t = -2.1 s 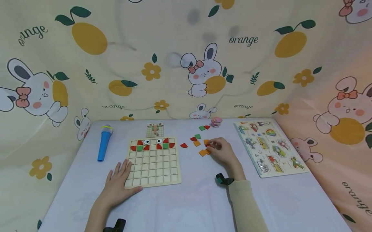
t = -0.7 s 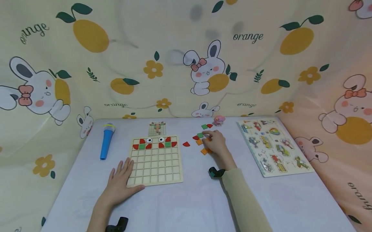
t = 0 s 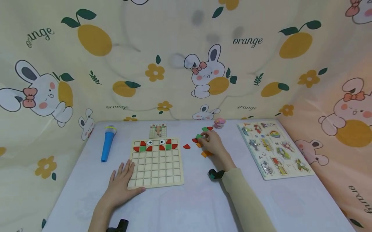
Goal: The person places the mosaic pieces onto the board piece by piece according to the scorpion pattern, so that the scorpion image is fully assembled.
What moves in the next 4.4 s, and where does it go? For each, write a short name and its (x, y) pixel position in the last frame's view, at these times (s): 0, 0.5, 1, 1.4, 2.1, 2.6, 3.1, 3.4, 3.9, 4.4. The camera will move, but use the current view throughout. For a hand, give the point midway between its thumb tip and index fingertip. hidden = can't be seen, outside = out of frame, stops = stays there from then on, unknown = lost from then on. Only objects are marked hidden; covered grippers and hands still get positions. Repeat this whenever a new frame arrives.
green square tile: (199, 137) (164, 148) (150, 153) stops
right hand: (202, 138) (168, 148) (154, 153) (154, 153) (153, 153) (157, 150) (186, 143) (190, 145) (189, 147) (188, 148)

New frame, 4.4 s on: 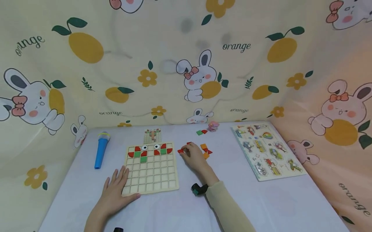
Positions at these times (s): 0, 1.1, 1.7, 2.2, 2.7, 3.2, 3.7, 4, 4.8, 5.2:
red quarter-circle tile: (181, 151) (149, 164) (144, 165) stops
right hand: (183, 152) (152, 166) (147, 166) (147, 165) (147, 164) (147, 164) (151, 160) (173, 146) (204, 141) (204, 141)

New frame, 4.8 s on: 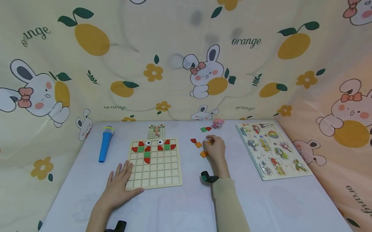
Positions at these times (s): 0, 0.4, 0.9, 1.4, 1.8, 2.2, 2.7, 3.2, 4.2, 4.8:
green square tile: (203, 130) (203, 130) (203, 130) (203, 130) (203, 130) (194, 132) (165, 148) (162, 153) stops
right hand: (208, 139) (208, 139) (208, 136) (207, 130) (208, 131) (198, 133) (169, 149) (166, 153) (165, 153) (183, 141)

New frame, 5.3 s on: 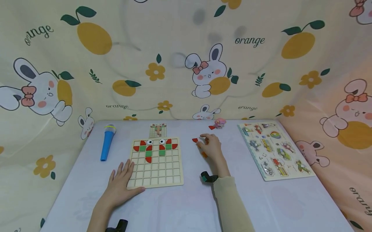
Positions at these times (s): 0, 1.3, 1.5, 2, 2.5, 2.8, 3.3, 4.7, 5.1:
red quarter-circle tile: (195, 140) (195, 139) (194, 139) (191, 139) (169, 152) (162, 158) stops
right hand: (202, 139) (197, 140) (197, 139) (193, 140) (172, 153) (165, 160) (164, 160) (164, 158) (169, 152)

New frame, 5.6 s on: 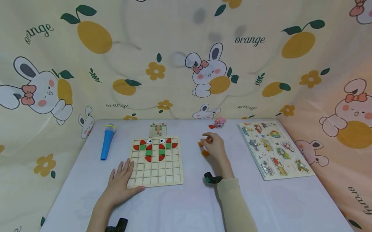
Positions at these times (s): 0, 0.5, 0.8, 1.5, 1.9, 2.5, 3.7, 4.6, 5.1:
orange square tile: (206, 140) (206, 140) (205, 141) (205, 142) (206, 141) (192, 138) (155, 148) stops
right hand: (204, 138) (210, 141) (210, 140) (210, 142) (211, 141) (196, 139) (160, 147) (178, 140) (205, 141)

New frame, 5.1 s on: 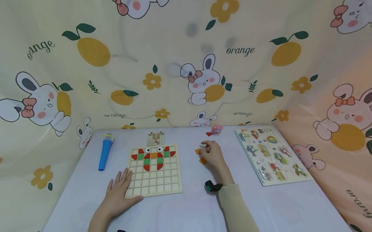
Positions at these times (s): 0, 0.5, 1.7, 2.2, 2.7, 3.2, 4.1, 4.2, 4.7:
orange square tile: (198, 151) (198, 151) (198, 148) (199, 146) (189, 147) (160, 158) (154, 160) stops
right hand: (203, 147) (204, 149) (203, 148) (204, 147) (194, 148) (166, 158) (159, 160) stops

